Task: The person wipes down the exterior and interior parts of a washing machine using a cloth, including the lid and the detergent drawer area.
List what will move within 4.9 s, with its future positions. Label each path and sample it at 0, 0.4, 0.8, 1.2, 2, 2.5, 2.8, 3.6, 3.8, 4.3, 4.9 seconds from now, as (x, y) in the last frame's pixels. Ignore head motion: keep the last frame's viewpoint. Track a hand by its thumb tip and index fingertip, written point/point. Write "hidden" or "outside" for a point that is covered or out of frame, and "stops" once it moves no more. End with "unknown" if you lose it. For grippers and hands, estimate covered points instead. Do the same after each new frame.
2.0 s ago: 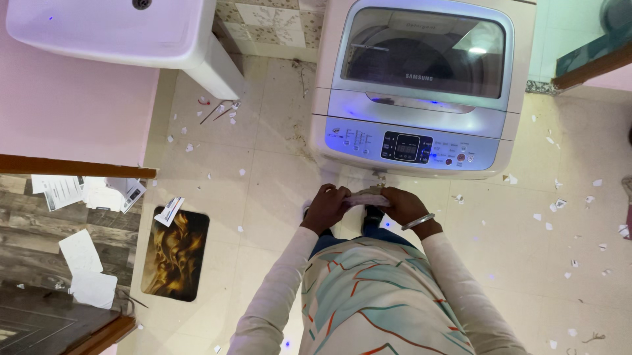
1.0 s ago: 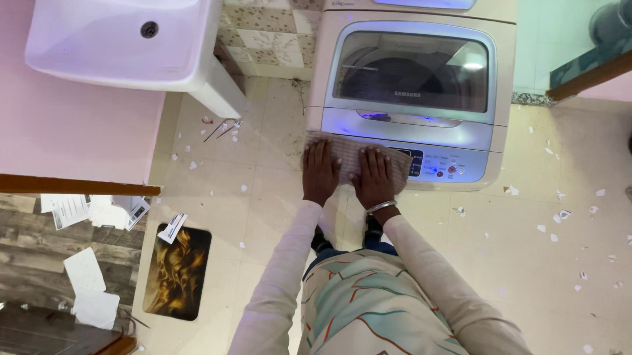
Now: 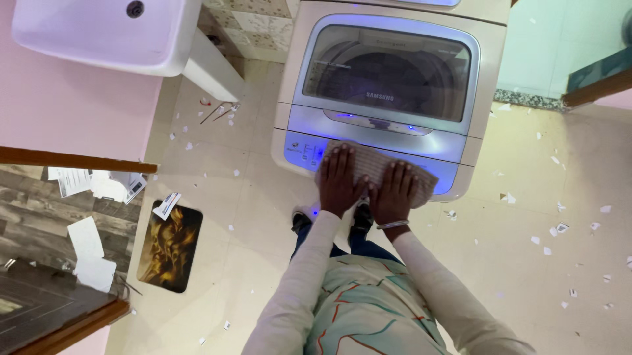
beige striped cloth: (373, 173) (344, 155) (412, 187) (359, 180) (317, 157) (313, 166) (331, 172) (373, 159) (328, 150) (417, 155) (346, 152)
left hand: (363, 175)/(348, 148) (338, 149)/(312, 130) (408, 192)/(390, 165) (347, 186)/(331, 162) (305, 148)/(290, 127) (321, 160)/(317, 145) (333, 175)/(318, 161) (380, 156)/(374, 138) (315, 140)/(293, 126) (431, 163)/(427, 145) (339, 152)/(319, 138)
right hand: (371, 184)/(392, 162) (346, 172)/(358, 147) (416, 199)/(434, 179) (360, 193)/(383, 174) (321, 178)/(333, 156) (327, 172)/(330, 154) (332, 166)/(342, 149) (356, 155)/(374, 140) (332, 153)/(342, 137) (444, 156)/(472, 148) (350, 153)/(363, 145)

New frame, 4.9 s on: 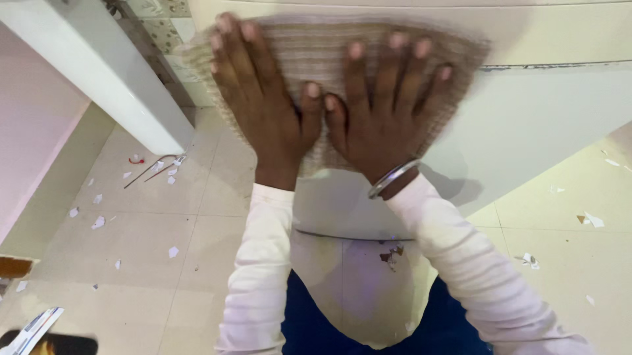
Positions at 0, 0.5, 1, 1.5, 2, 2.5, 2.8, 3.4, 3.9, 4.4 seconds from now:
beige striped cloth: (331, 84) (481, 83) (415, 132) (376, 170) (421, 182) (325, 195) (392, 198) (374, 208) (292, 154) (304, 175)
left hand: (316, 82)/(259, 34) (467, 98)/(434, 50) (405, 141)/(388, 97) (371, 175)/(336, 156) (420, 188)/(416, 162) (300, 190)/(271, 185) (390, 202)/(371, 183) (361, 216)/(361, 203) (265, 160)/(228, 146) (274, 179)/(256, 171)
right hand: (342, 97)/(369, 50) (487, 94)/(563, 48) (424, 141)/(484, 115) (384, 173)/(404, 150) (426, 182)/(472, 175) (327, 208)/(325, 192) (392, 200)/(417, 188) (382, 214)/(418, 207) (298, 167)/(305, 137) (297, 184)/(289, 162)

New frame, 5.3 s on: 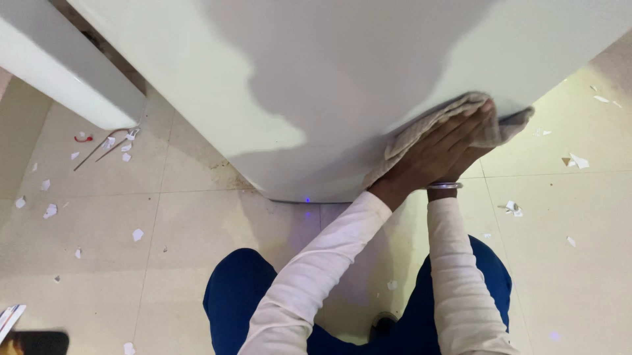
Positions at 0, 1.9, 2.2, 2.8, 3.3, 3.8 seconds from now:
beige striped cloth: (454, 130) (269, 15) outside hidden hidden hidden
left hand: (463, 147)/(480, 119) outside outside outside unknown
right hand: (466, 132)/(486, 118) outside outside unknown

